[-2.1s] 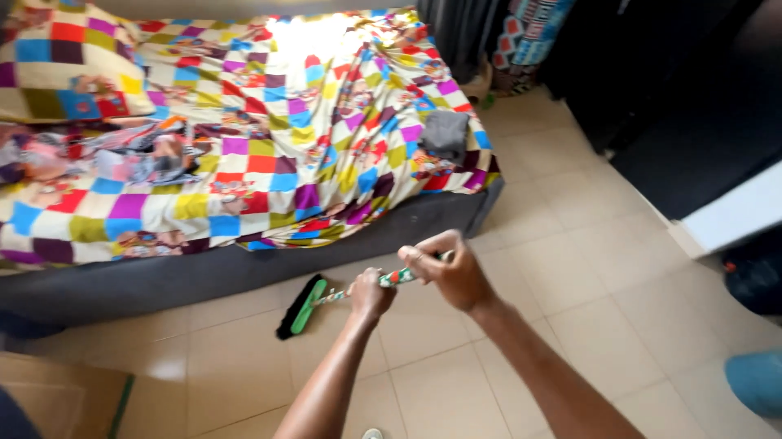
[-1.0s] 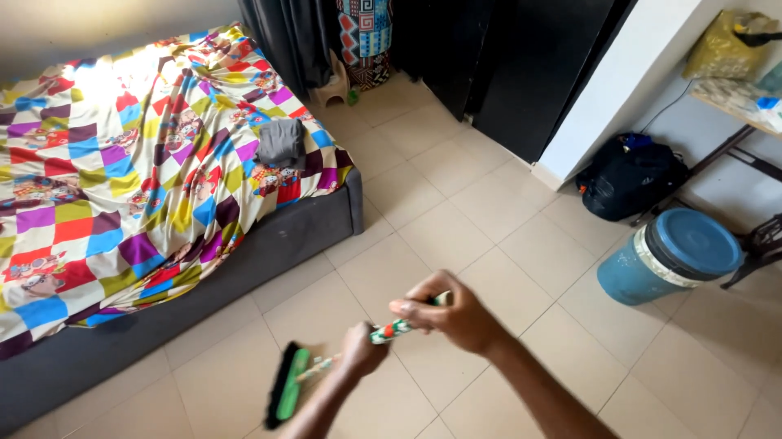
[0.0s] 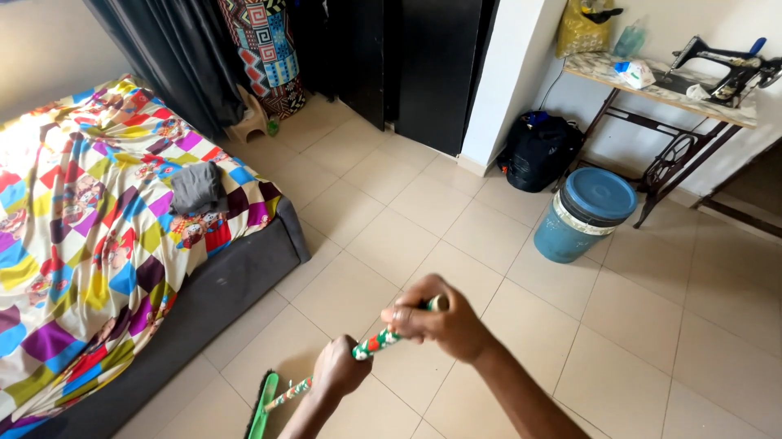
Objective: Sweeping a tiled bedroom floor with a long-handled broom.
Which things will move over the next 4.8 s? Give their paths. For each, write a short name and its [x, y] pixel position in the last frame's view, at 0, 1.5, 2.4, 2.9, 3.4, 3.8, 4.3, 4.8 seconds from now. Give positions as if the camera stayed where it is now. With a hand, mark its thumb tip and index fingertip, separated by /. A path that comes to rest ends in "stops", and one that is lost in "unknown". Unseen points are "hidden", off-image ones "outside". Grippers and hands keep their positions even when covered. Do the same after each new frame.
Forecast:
green broom with patterned handle: [357, 354] [206, 271] [320, 147] [305, 197] [338, 178] [329, 252] [452, 277] [396, 230]
left hand: [370, 354]/[359, 363] [237, 285]/[233, 292] [360, 171]/[351, 171] [334, 217]/[334, 215] [371, 208]/[364, 215] [349, 273]/[341, 278] [482, 285]/[494, 270] [418, 248]/[405, 254]
right hand: [393, 315]/[405, 315] [196, 224]/[208, 234] [266, 68]/[283, 91] [286, 144]/[295, 156] [312, 113]/[320, 128] [346, 211]/[354, 215] [430, 234]/[444, 244] [396, 165]/[402, 192]

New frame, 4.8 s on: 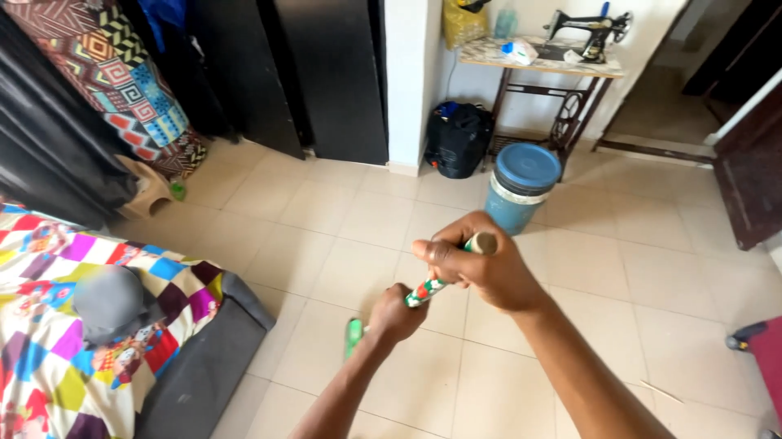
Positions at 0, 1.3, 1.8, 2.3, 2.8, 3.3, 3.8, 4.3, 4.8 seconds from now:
green broom with patterned handle: [413, 299] [530, 342] [550, 344] [313, 344] [212, 340] [231, 223] [225, 126] [266, 124] [187, 70]
left hand: [425, 296]/[412, 306] [537, 343]/[517, 355] [556, 335]/[534, 335] [337, 332]/[330, 347] [251, 335]/[245, 349] [264, 205]/[265, 196] [250, 154]/[248, 160] [295, 148]/[289, 156] [234, 103]/[227, 110]
right hand: [419, 251]/[435, 277] [581, 283]/[574, 289] [540, 327]/[574, 360] [319, 259]/[362, 291] [165, 284]/[188, 292] [153, 200]/[182, 196] [201, 46]/[220, 72] [215, 57]/[232, 71] outside/[135, 5]

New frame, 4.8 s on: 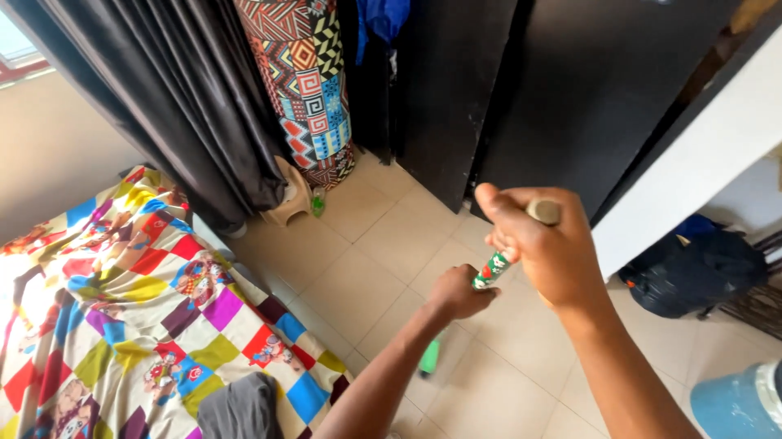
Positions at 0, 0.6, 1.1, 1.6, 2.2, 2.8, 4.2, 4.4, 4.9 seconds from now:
green broom with patterned handle: [480, 282] [328, 270] [422, 252] [378, 177] [334, 186] [417, 99] [286, 93] [284, 79] [249, 126]
left hand: [498, 295]/[476, 290] [361, 283]/[352, 276] [455, 244]/[457, 235] [390, 200]/[386, 205] [355, 209]/[349, 207] [429, 123]/[428, 128] [304, 121]/[301, 128] [304, 107]/[301, 116] [274, 159]/[271, 157]
right hand: [482, 193]/[499, 240] [347, 270]/[356, 284] [384, 189]/[406, 201] [393, 113]/[399, 141] [358, 166]/[360, 169] [397, 42]/[416, 61] [274, 32]/[283, 49] [273, 13]/[282, 32] [257, 96]/[262, 111]

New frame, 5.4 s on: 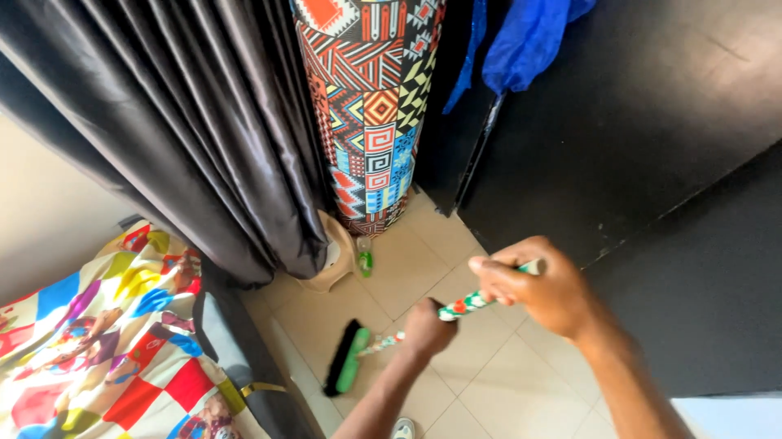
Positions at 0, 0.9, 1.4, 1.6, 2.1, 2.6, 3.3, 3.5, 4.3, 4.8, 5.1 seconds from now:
green broom with patterned handle: [442, 315] [469, 288] [565, 265] [534, 243] [490, 258] [631, 221] [582, 189] [644, 181] [523, 71] [519, 106] [586, 93]
left hand: [451, 313]/[443, 316] [466, 299]/[459, 286] [582, 274]/[576, 262] [540, 260]/[531, 253] [495, 272]/[487, 263] [622, 251]/[605, 246] [567, 206]/[550, 204] [619, 205]/[606, 200] [503, 86]/[497, 94] [518, 141]/[510, 135] [607, 131]/[609, 126]
right hand: [473, 264]/[487, 297] [538, 274]/[545, 312] [577, 187]/[594, 243] [588, 191]/[579, 236] [541, 229]/[539, 258] [673, 136]/[688, 183] [662, 153]/[657, 172] [709, 118]/[716, 145] [559, 30]/[551, 36] [557, 53]/[558, 67] [602, 16]/[602, 35]

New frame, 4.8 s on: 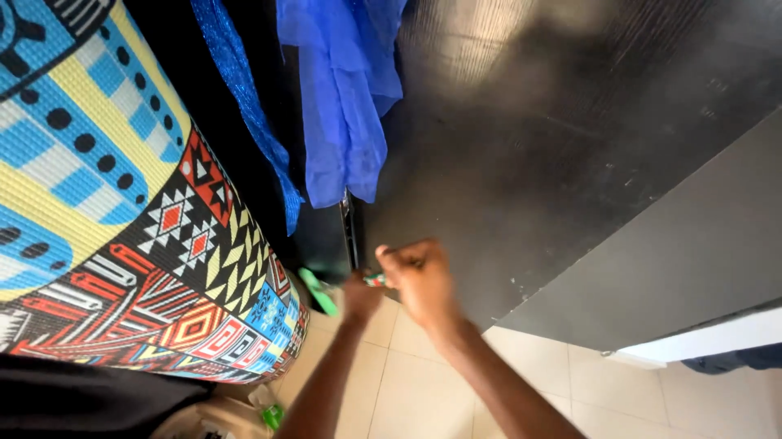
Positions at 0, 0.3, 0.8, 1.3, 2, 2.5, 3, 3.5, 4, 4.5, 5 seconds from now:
green broom with patterned handle: [367, 280] [454, 311] [476, 303] [515, 350] outside outside outside outside outside outside outside
left hand: [386, 283]/[372, 274] [495, 300]/[491, 281] [490, 316]/[470, 310] [514, 352]/[502, 355] outside outside outside outside outside outside outside
right hand: [383, 250]/[395, 273] [433, 261]/[447, 297] [582, 198]/[590, 263] [649, 344]/[613, 363] outside outside outside outside outside outside unknown

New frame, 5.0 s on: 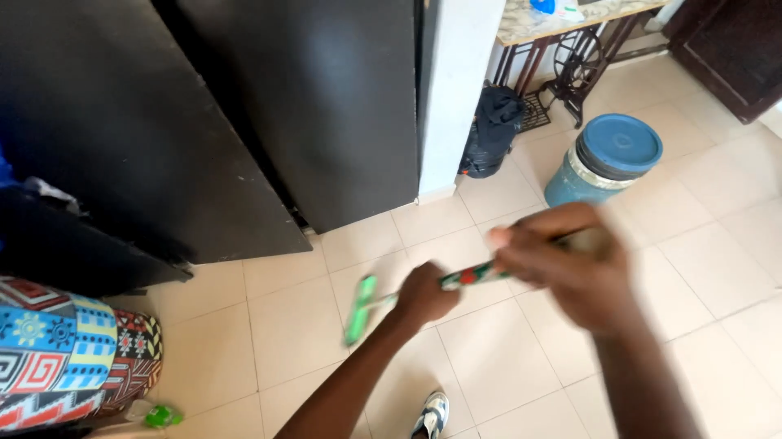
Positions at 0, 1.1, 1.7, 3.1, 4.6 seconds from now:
green broom with patterned handle: [447, 283] [424, 200] [318, 204] [404, 85] [422, 217]
left hand: [451, 292]/[439, 296] [433, 216]/[428, 222] [337, 221]/[333, 222] [432, 122]/[423, 132] [425, 238]/[410, 249]
right hand: [505, 246]/[507, 259] [465, 133]/[471, 148] [326, 158]/[337, 164] outside/[386, 11] [476, 147]/[483, 149]

